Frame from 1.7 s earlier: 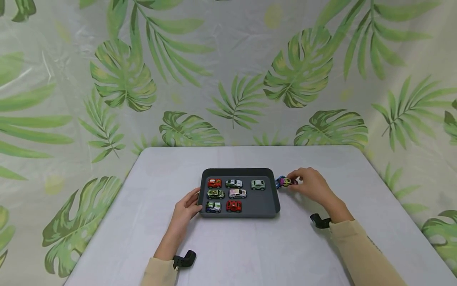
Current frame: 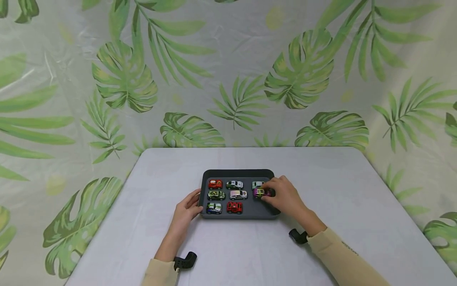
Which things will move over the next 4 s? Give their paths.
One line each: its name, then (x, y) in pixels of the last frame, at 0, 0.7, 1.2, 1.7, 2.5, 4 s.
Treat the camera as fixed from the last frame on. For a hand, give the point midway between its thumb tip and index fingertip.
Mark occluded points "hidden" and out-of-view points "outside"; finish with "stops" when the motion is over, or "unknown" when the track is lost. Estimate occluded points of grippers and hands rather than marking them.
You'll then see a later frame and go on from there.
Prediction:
right hand: (264, 193) (263, 193) (265, 195) (265, 194) (283, 178) (287, 186)

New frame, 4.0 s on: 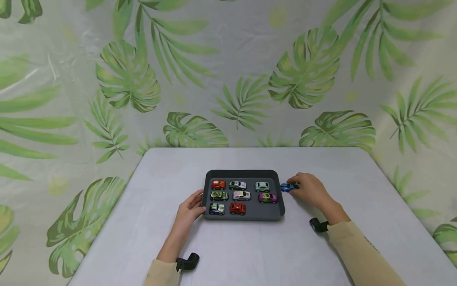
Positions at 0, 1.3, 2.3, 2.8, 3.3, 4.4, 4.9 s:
blue toy car: (289, 187) (292, 181) (290, 178) (283, 181) (275, 189) (263, 206) (262, 208)
right hand: (291, 187) (294, 182) (291, 179) (284, 183) (276, 190) (265, 205) (265, 205)

